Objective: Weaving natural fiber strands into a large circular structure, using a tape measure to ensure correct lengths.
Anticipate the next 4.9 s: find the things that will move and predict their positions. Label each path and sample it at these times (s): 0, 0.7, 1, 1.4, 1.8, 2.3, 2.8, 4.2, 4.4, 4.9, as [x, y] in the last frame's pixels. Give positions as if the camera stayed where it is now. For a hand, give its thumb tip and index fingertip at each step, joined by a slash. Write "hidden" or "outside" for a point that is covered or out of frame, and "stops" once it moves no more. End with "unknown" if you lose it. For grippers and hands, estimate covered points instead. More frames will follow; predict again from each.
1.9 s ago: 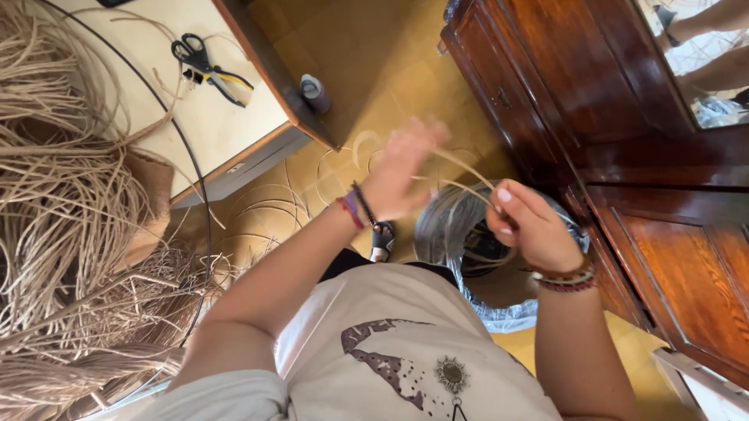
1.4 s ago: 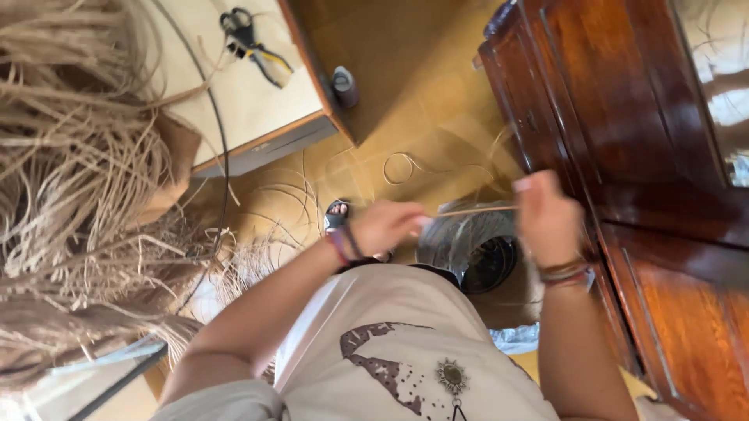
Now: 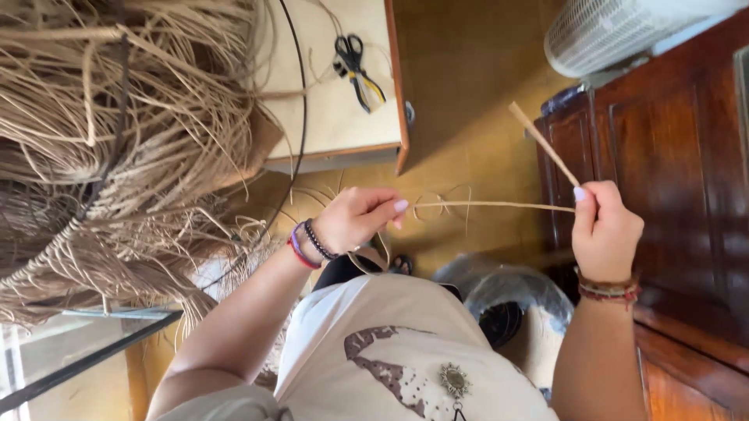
tan fiber strand: [497, 205] [405, 179] [373, 216] [328, 203] [325, 233] [305, 256] [294, 249] [294, 240] [296, 235] [317, 243]
left hand: [399, 207]/[396, 228] [397, 220]/[399, 220] [363, 223]/[361, 219] [336, 236]/[335, 235] [312, 257]/[312, 250] [284, 284]/[282, 273] [224, 276]/[224, 261] [293, 279]/[212, 225] [284, 255]/[286, 247] [309, 253]/[303, 235]
right hand: [584, 194]/[583, 193] [429, 179]/[426, 170] [373, 189]/[367, 189] [343, 188]/[338, 186] [324, 206]/[321, 208] [318, 228]/[321, 236] [320, 231]/[327, 239] [322, 223]/[314, 221] [318, 227]/[312, 221] [319, 229]/[319, 224]

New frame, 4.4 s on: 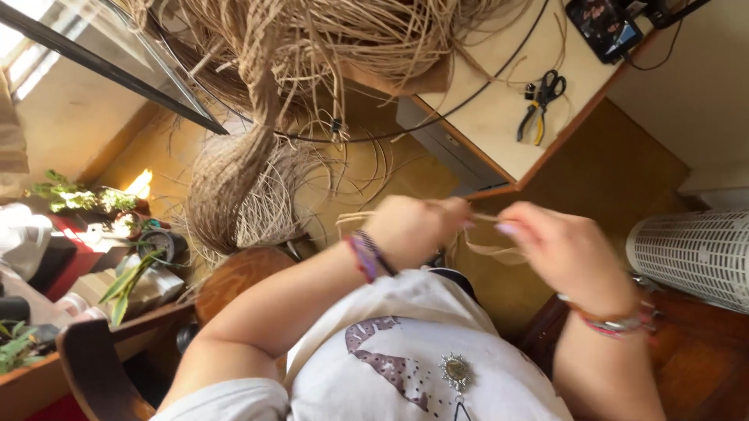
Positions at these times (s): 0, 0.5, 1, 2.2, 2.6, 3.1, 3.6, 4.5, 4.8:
tan fiber strand: [482, 220] [489, 240] [509, 190] [466, 207] [463, 216] [459, 223] [430, 209] [369, 145] [391, 158]
left hand: [461, 224]/[460, 218] [477, 241]/[482, 224] [486, 241]/[493, 195] [402, 208]/[397, 207] [409, 213]/[405, 213] [424, 230]/[425, 224] [385, 215]/[382, 222] [393, 185]/[354, 145] [393, 185]/[393, 184]
right hand: [508, 233]/[506, 223] [503, 234]/[506, 230] [498, 231]/[498, 230] [530, 232]/[528, 231] [528, 234]/[527, 233] [500, 231]/[500, 241] [493, 213]/[488, 217] [378, 135]/[376, 136] [394, 172]/[389, 139]

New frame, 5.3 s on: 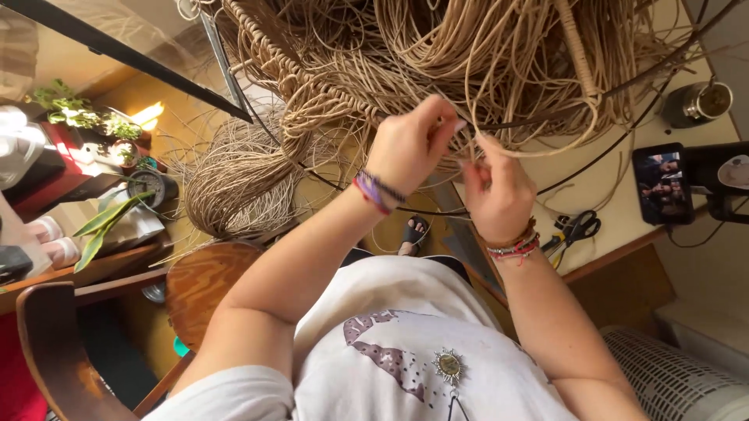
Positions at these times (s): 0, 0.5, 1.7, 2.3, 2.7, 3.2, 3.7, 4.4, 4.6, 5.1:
tan fiber strand: [468, 140] [443, 159] [456, 160] [460, 169] [453, 168] [450, 169] [446, 166] [431, 169] [429, 175] [430, 176]
left hand: [453, 122]/[448, 122] [443, 193]/[434, 189] [457, 176]/[456, 196] [435, 248]/[426, 252] [452, 228]/[437, 224] [424, 233]/[423, 241] [444, 181]/[445, 203] [430, 183]/[428, 209] [428, 216]/[431, 227] [429, 237]/[417, 241]
right hand: [467, 153]/[478, 134] [453, 171]/[444, 179] [467, 162]/[467, 161] [469, 164]/[472, 160] [455, 172]/[460, 167] [459, 169]/[459, 166] [451, 177]/[451, 175] [439, 177]/[439, 176] stops

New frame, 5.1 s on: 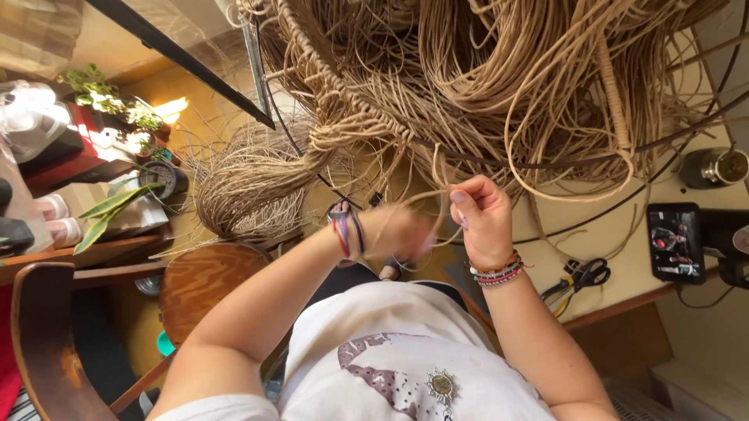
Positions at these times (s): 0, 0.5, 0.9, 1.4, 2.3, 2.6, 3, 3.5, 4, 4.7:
tan fiber strand: [441, 187] [447, 178] [462, 179] [454, 182] [429, 172] [413, 153] [435, 148] [413, 161] [399, 155] [438, 182]
left hand: [435, 246]/[422, 250] [416, 165]/[442, 177] [461, 99]/[469, 138] [406, 56]/[408, 102] [422, 171]/[434, 153] [426, 155]/[407, 160] [441, 145]/[440, 173] [408, 182]/[417, 196] [412, 187]/[396, 179] [385, 245]/[372, 249]
right hand: [451, 190]/[452, 191] [455, 195]/[449, 188] [470, 186]/[461, 187] [461, 209]/[452, 209] [408, 218]/[409, 224] [427, 183]/[422, 170] [449, 154]/[441, 135] [425, 141]/[429, 128] [417, 138]/[417, 131] [450, 193]/[436, 216]

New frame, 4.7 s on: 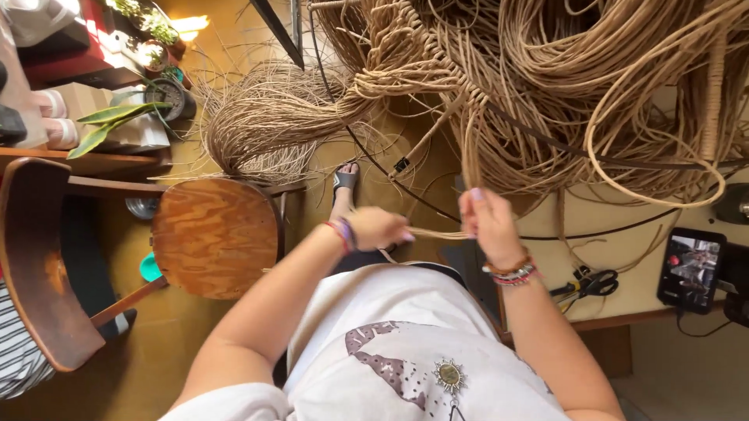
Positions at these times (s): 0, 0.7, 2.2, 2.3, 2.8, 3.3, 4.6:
tan fiber strand: hidden hidden hidden hidden outside outside [322, 397]
yellow tape measure: hidden hidden [341, 341] [341, 341] [341, 341] [344, 320] [338, 386]
left hand: [407, 236]/[392, 238] [407, 190]/[403, 184] outside outside [331, 409]/[331, 408] [344, 315]/[347, 315] [343, 378]/[341, 373]
right hand: [480, 188]/[463, 211] [480, 195]/[487, 195] outside outside [327, 404]/[318, 419] [335, 341]/[335, 340] [339, 387]/[335, 399]

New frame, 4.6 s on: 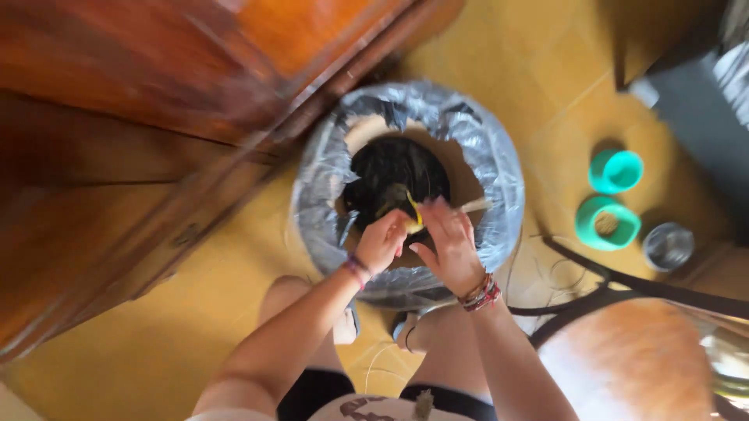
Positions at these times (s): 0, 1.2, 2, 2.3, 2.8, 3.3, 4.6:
tan fiber strand: [451, 210] outside outside outside outside outside outside
yellow tape measure: [413, 216] outside outside outside outside outside outside
left hand: [404, 225]/[410, 229] outside outside outside outside outside outside
right hand: [411, 246]/[420, 206] outside outside outside outside outside outside

